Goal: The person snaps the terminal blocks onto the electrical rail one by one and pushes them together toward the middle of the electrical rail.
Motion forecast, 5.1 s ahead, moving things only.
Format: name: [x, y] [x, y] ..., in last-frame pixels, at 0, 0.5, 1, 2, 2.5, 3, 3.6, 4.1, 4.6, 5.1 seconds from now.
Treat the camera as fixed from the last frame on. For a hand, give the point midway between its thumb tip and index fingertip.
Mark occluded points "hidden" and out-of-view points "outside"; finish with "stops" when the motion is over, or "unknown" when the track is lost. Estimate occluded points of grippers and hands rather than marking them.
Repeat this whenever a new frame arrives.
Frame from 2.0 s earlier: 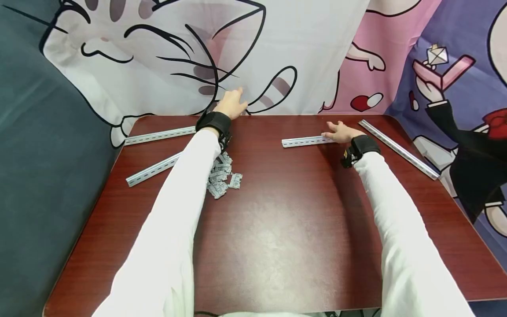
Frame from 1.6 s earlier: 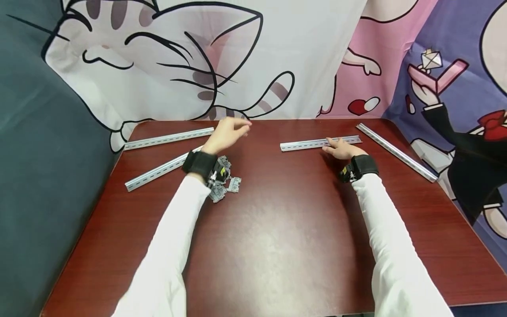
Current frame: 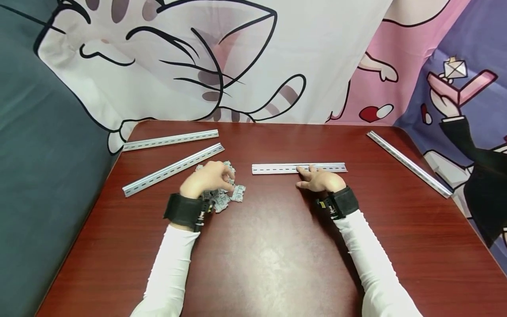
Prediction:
gray terminal block: [238, 193] [241, 190] [257, 231] [258, 170] [256, 172] [255, 172] [259, 170] stops
gray terminal block: hidden hidden hidden hidden hidden hidden hidden [228, 168] [243, 163] [261, 154]
left hand: [227, 184] [233, 192] [241, 180] [248, 182] [248, 185] [247, 186] [219, 182] [221, 177] [234, 161] [248, 155]
right hand: [290, 176] [292, 171] [251, 223] [256, 170] [253, 169] [252, 168] [257, 162] [260, 165] [246, 168] [258, 154]

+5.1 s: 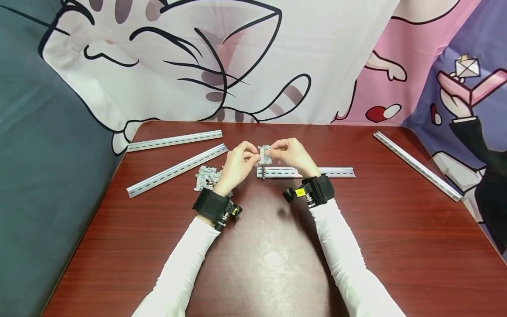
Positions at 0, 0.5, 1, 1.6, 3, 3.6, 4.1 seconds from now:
gray terminal block: [265, 155] [274, 170] stops
gray terminal block: hidden hidden hidden hidden [264, 160] [314, 163] [334, 170]
left hand: [252, 156] [253, 183] [254, 184] [250, 183] [256, 161] [261, 157] [251, 181]
right hand: [262, 155] [271, 168] [267, 169] [266, 167] [274, 157] [308, 161] [332, 169]

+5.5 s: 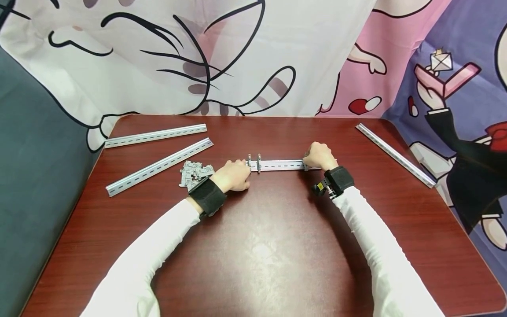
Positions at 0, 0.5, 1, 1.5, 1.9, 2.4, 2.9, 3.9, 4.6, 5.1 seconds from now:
gray terminal block: [250, 163] [250, 163] [250, 163] [250, 163] [250, 163] [250, 163] [250, 163] [249, 161] [250, 161] [265, 161]
gray terminal block: [259, 163] [259, 163] [259, 161] [260, 162] [270, 161] [281, 161] [292, 161] stops
gray terminal block: [307, 162] [296, 162] stops
right hand: [303, 162] [291, 161] [254, 164] [255, 165] [266, 163] [277, 163] [288, 163] [242, 164] [243, 163] [259, 163]

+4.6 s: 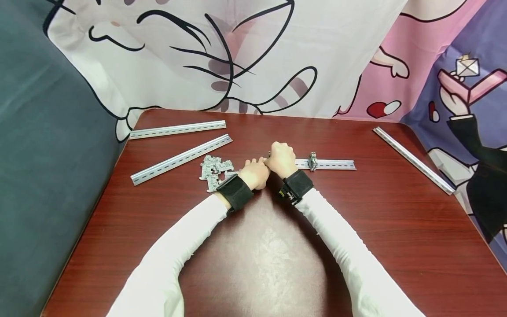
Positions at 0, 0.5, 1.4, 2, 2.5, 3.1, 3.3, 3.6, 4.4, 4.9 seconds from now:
slotted metal DIN rail: [308, 164] [308, 164] [308, 164] [308, 164] [308, 165] [309, 150] [309, 145] [309, 137] [309, 125] [310, 124]
gray terminal block: [269, 158] [284, 159] [306, 161] [310, 161] [309, 161] [309, 146] [309, 141] [309, 135] [309, 122] [309, 121]
gray terminal block: [311, 161] [311, 161] [311, 161] [311, 161] [311, 161] [311, 146] [311, 141] [311, 135] [311, 122] [312, 121]
gray terminal block: [314, 161] [314, 161] [314, 161] [314, 161] [314, 162] [314, 146] [314, 141] [314, 135] [314, 122] [314, 121]
left hand: [259, 175] [258, 177] [258, 180] [257, 174] [252, 166] [194, 182] [186, 185] [179, 189] [175, 196] [174, 182]
right hand: [262, 159] [278, 161] [303, 160] [308, 162] [308, 163] [307, 147] [307, 142] [307, 135] [308, 120] [308, 121]

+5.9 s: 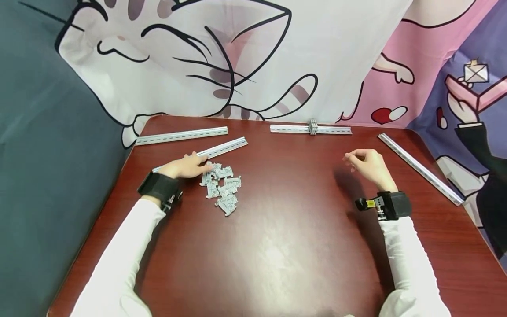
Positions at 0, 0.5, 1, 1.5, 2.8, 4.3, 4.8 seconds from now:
slotted metal DIN rail: [201, 157] [233, 151] [258, 154] [275, 161] [307, 173] stops
gray terminal block: hidden hidden hidden hidden hidden [252, 168] [269, 162]
left hand: [205, 161] [234, 158] [256, 161] [274, 170] [257, 173] [243, 166] [256, 160]
right hand: [340, 158] [338, 164] [326, 158] [314, 167] [310, 181] [278, 173] [264, 166]

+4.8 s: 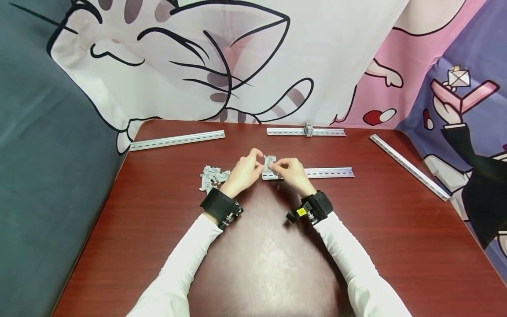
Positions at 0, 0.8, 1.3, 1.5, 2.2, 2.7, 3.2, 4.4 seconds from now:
gray terminal block: hidden hidden hidden hidden hidden hidden [252, 170] [283, 168]
left hand: [256, 163] [255, 192] [257, 190] [257, 189] [218, 176] [224, 174] [245, 172] [261, 183]
right hand: [265, 169] [262, 176] [261, 173] [260, 172] [262, 175] [264, 169] [248, 168] [279, 166]

